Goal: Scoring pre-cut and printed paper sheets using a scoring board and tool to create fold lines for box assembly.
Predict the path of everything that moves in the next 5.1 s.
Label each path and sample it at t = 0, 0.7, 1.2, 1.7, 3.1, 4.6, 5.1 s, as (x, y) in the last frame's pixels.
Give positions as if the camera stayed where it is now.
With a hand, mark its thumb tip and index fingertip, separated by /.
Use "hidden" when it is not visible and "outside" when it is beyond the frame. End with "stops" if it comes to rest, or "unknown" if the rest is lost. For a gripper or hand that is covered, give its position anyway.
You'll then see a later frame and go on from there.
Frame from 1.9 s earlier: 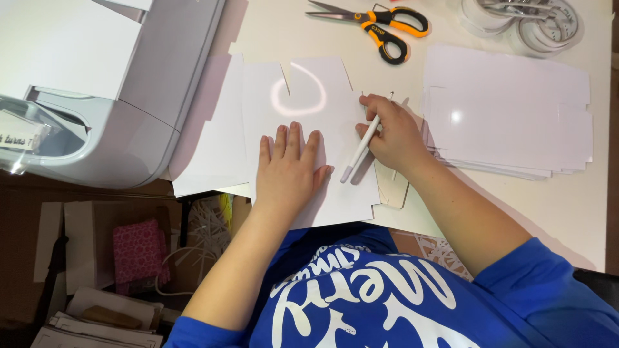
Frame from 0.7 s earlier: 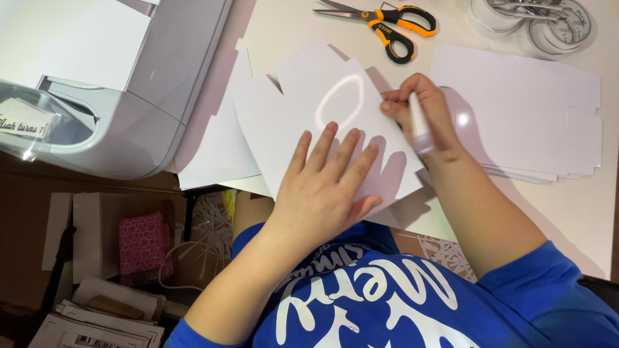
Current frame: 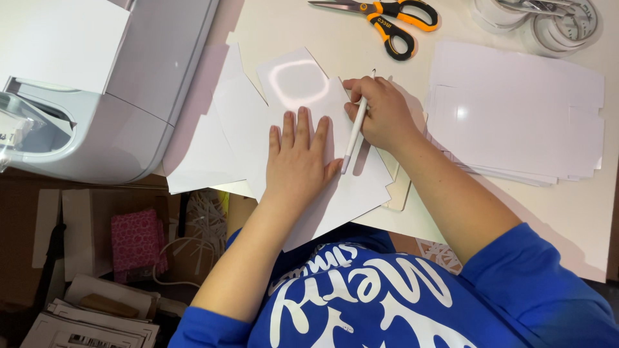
white scoring stylus: (356, 128) (358, 131) (374, 117) (364, 116) (350, 129) (340, 128) (341, 127)
left hand: (344, 165)/(324, 125) (346, 246)/(375, 203) (367, 168)/(358, 123) (361, 220)/(373, 160) (344, 138)/(322, 102) stops
right hand: (348, 109)/(358, 107) (343, 121)/(352, 109) (367, 104)/(372, 98) (365, 107)/(370, 101) (338, 116)/(352, 110) (341, 122)/(347, 106) (342, 119)/(348, 106)

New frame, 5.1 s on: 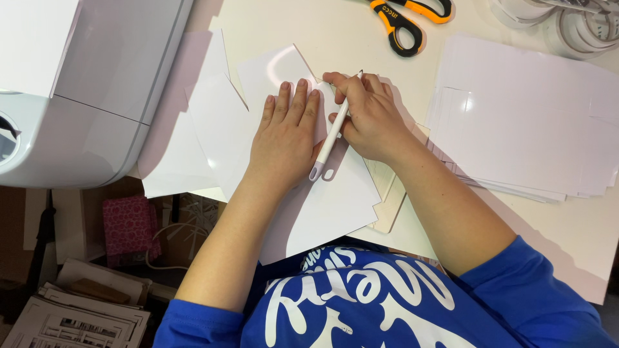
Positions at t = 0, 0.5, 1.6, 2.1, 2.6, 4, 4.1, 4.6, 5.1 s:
white scoring stylus: (334, 131) (396, 131) (388, 229) (389, 227) (384, 226) (384, 225) (384, 223) (390, 93) (367, 94)
left hand: (331, 143)/(315, 98) (335, 142)/(314, 95) (332, 143)/(314, 95) (332, 143)/(315, 95) (333, 147)/(314, 96) (341, 171)/(317, 95) (340, 174)/(314, 95) stops
right hand: (335, 123)/(342, 109) (371, 104)/(396, 101) (355, 244)/(385, 213) (356, 242)/(383, 210) (352, 246)/(381, 207) (353, 246)/(380, 208) (354, 247)/(382, 210) (347, 86)/(341, 83) (331, 88)/(336, 97)

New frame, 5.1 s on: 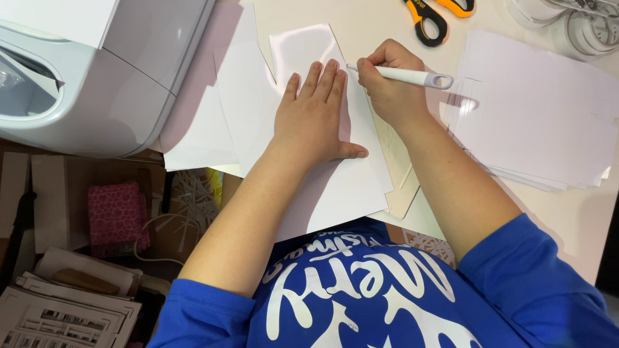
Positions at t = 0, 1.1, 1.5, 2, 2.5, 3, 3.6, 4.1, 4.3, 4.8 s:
white scoring stylus: (401, 75) (466, 164) (401, 80) (410, 127) (448, 195) (408, 205) (414, 197) (499, 135) (497, 140) (552, 148)
die-cut glossy box sheet with purple print on one side: (305, 135) (306, 136) (306, 139) (305, 137) (308, 139) (308, 139) (325, 138) (347, 130) (344, 138) (413, 129)
plain white paper sheet: (199, 111) (199, 111) (199, 111) (199, 111) (199, 111) (199, 111) (199, 111) (199, 111) (199, 111) (247, 73)
left hand: (366, 159)/(340, 75) (367, 158)/(341, 75) (366, 159)/(340, 76) (368, 159)/(341, 75) (371, 160)/(352, 84) (352, 102)/(346, 63) (327, 56)/(311, 27) (248, 43)/(253, 51) (250, 75)/(245, 68) (304, 121)/(266, 69)
right hand: (365, 68)/(370, 77) (407, 165)/(419, 178) (363, 76)/(370, 81) (376, 116)/(387, 128) (402, 173)/(401, 162) (375, 191)/(378, 181) (388, 186)/(390, 172) (452, 129)/(476, 121) (443, 130)/(470, 121) (517, 145)/(545, 126)

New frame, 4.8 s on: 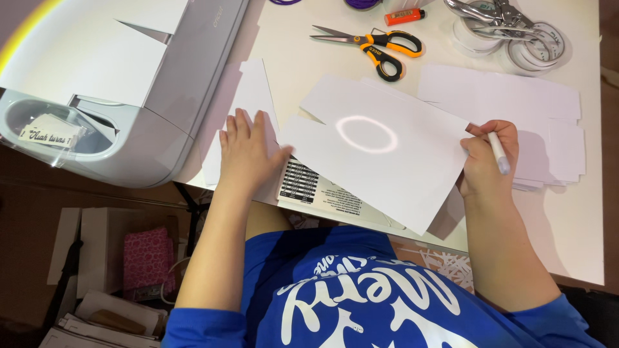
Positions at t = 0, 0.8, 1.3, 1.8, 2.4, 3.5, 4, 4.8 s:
white scoring stylus: (497, 151) (496, 154) (494, 153) (448, 159) (441, 151) (419, 145) (414, 150) (414, 132)
die-cut glossy box sheet with purple print on one side: (382, 150) (381, 150) (374, 167) (359, 197) (355, 191) (308, 156) (311, 151) (328, 139)
plain white paper sheet: (244, 121) (248, 122) (250, 109) (356, 101) (355, 113) (363, 82) (340, 67) (377, 63)
left hand: (291, 152)/(259, 117) (288, 156)/(269, 131) (252, 144)/(250, 125) (337, 138)/(345, 119) (314, 160)/(320, 146) (254, 126)/(322, 122) (258, 152)/(300, 141) (253, 161)/(309, 128)
right hand: (470, 152)/(487, 134) (469, 155)/(485, 139) (465, 155)/(478, 138) (428, 161)/(427, 145) (418, 147)/(426, 133) (409, 145)/(414, 127) (400, 136)/(411, 131) (394, 121)/(405, 114)

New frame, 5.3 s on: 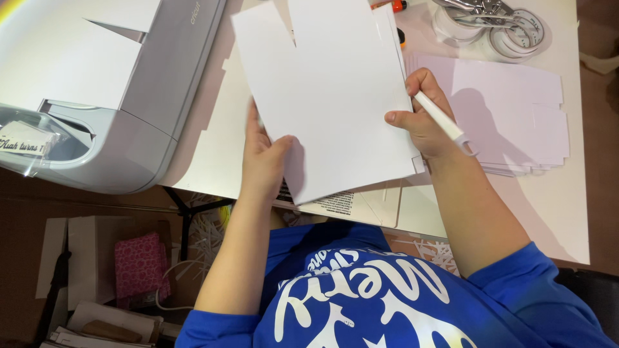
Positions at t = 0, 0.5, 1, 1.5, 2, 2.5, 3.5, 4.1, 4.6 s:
white scoring stylus: (442, 120) (422, 112) (334, 144) (365, 143) (421, 129) (375, 146) (369, 139) (356, 135) (358, 106)
die-cut glossy box sheet with purple print on one side: (329, 99) (339, 104) (402, 87) (302, 90) (318, 85) (294, 143) stops
plain white paper sheet: (392, 48) (360, 70) (324, 95) (294, 141) (324, 135) (314, 177) (316, 169) (309, 170) (306, 176)
left hand: (292, 144)/(254, 102) (371, 121)/(350, 89) (246, 120)/(320, 93) (282, 150)/(261, 133) (322, 171)/(322, 183) (341, 226)/(352, 205) (343, 223)/(345, 196) (346, 215)/(347, 181) (345, 229)/(340, 179)
right hand: (384, 119)/(413, 96) (369, 108)/(380, 105) (299, 147)/(326, 119) (344, 136)/(363, 118) (376, 131)/(409, 115) (356, 153)/(370, 133) (364, 131)/(369, 132) (354, 133)/(356, 131) (365, 111)/(364, 102)

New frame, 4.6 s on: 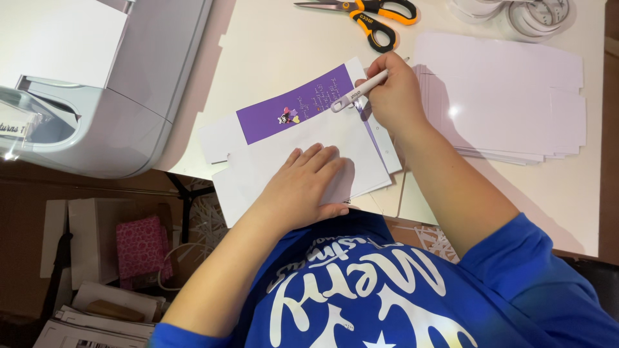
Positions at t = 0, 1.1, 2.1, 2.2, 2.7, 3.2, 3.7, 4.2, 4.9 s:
white scoring stylus: (364, 88) (346, 105) (330, 105) (326, 112) (329, 115) (329, 117) (328, 119) (331, 108) (372, 136)
die-cut glossy box sheet with purple print on one side: (298, 123) (276, 126) (265, 136) (265, 135) (263, 139) (264, 144) (263, 146) (261, 122) (263, 124)
plain white paper sheet: (308, 162) (289, 168) (279, 179) (279, 178) (277, 179) (280, 182) (281, 182) (274, 166) (277, 166)
left hand: (347, 218)/(343, 166) (357, 193)/(326, 139) (343, 210)/(315, 147) (342, 214)/(317, 149) (345, 209)/(317, 154) (347, 208)/(319, 159) (349, 205)/(320, 158) (334, 203)/(320, 141) (344, 192)/(318, 138)
right hand: (372, 94)/(370, 84) (347, 96)/(352, 91) (340, 118)/(323, 70) (334, 115)/(327, 102) (331, 120)/(334, 104) (324, 121)/(331, 106) (324, 117)/(331, 112) (326, 104)/(336, 97) (353, 146)/(371, 131)

